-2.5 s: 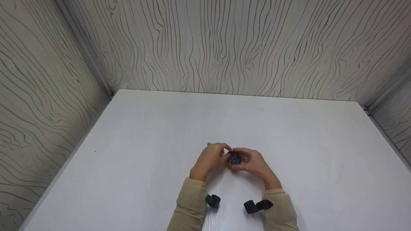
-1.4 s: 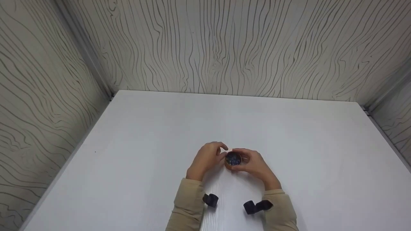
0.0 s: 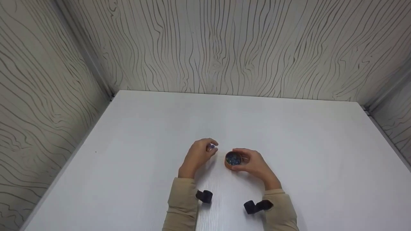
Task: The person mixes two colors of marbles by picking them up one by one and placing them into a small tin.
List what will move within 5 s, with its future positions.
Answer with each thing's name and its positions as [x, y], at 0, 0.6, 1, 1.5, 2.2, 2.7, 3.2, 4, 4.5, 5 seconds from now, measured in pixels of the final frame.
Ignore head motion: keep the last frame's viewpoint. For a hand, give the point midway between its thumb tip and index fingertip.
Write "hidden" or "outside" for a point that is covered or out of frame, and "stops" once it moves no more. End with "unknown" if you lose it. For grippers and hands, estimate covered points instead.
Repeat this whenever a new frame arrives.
left hand: [222, 153] [217, 151] [214, 150] [215, 150] [214, 150] stops

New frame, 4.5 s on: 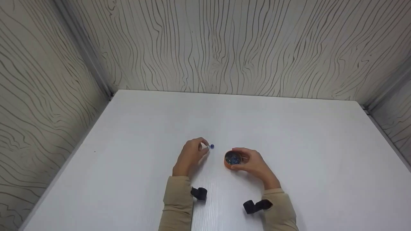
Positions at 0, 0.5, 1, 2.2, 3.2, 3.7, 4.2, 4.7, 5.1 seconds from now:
pale green glass marble: [208, 146] [209, 146] [210, 146] [214, 147] [219, 148] [222, 150] [226, 152] [227, 153] [229, 154]
left hand: [213, 153] [213, 153] [215, 152] [219, 153] [224, 154] [227, 155] [230, 157] [232, 158] [233, 159]

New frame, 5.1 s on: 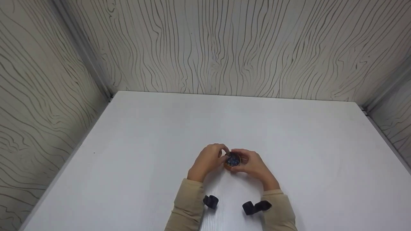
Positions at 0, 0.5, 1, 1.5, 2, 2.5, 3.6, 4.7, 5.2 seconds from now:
left hand: [233, 160] [233, 160] [234, 161] [234, 160] [232, 160] [231, 159] [223, 156] [217, 154] [218, 153]

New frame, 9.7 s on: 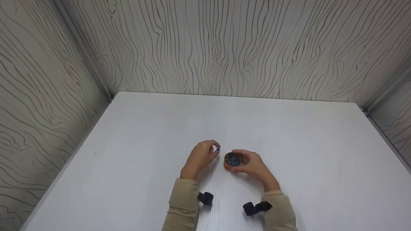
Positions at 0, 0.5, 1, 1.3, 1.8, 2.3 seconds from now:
dark blue glass marble: [218, 150] [220, 150] [222, 151] [224, 151] [227, 154] hidden
left hand: [224, 155] [226, 156] [228, 156] [229, 157] [232, 159] unknown

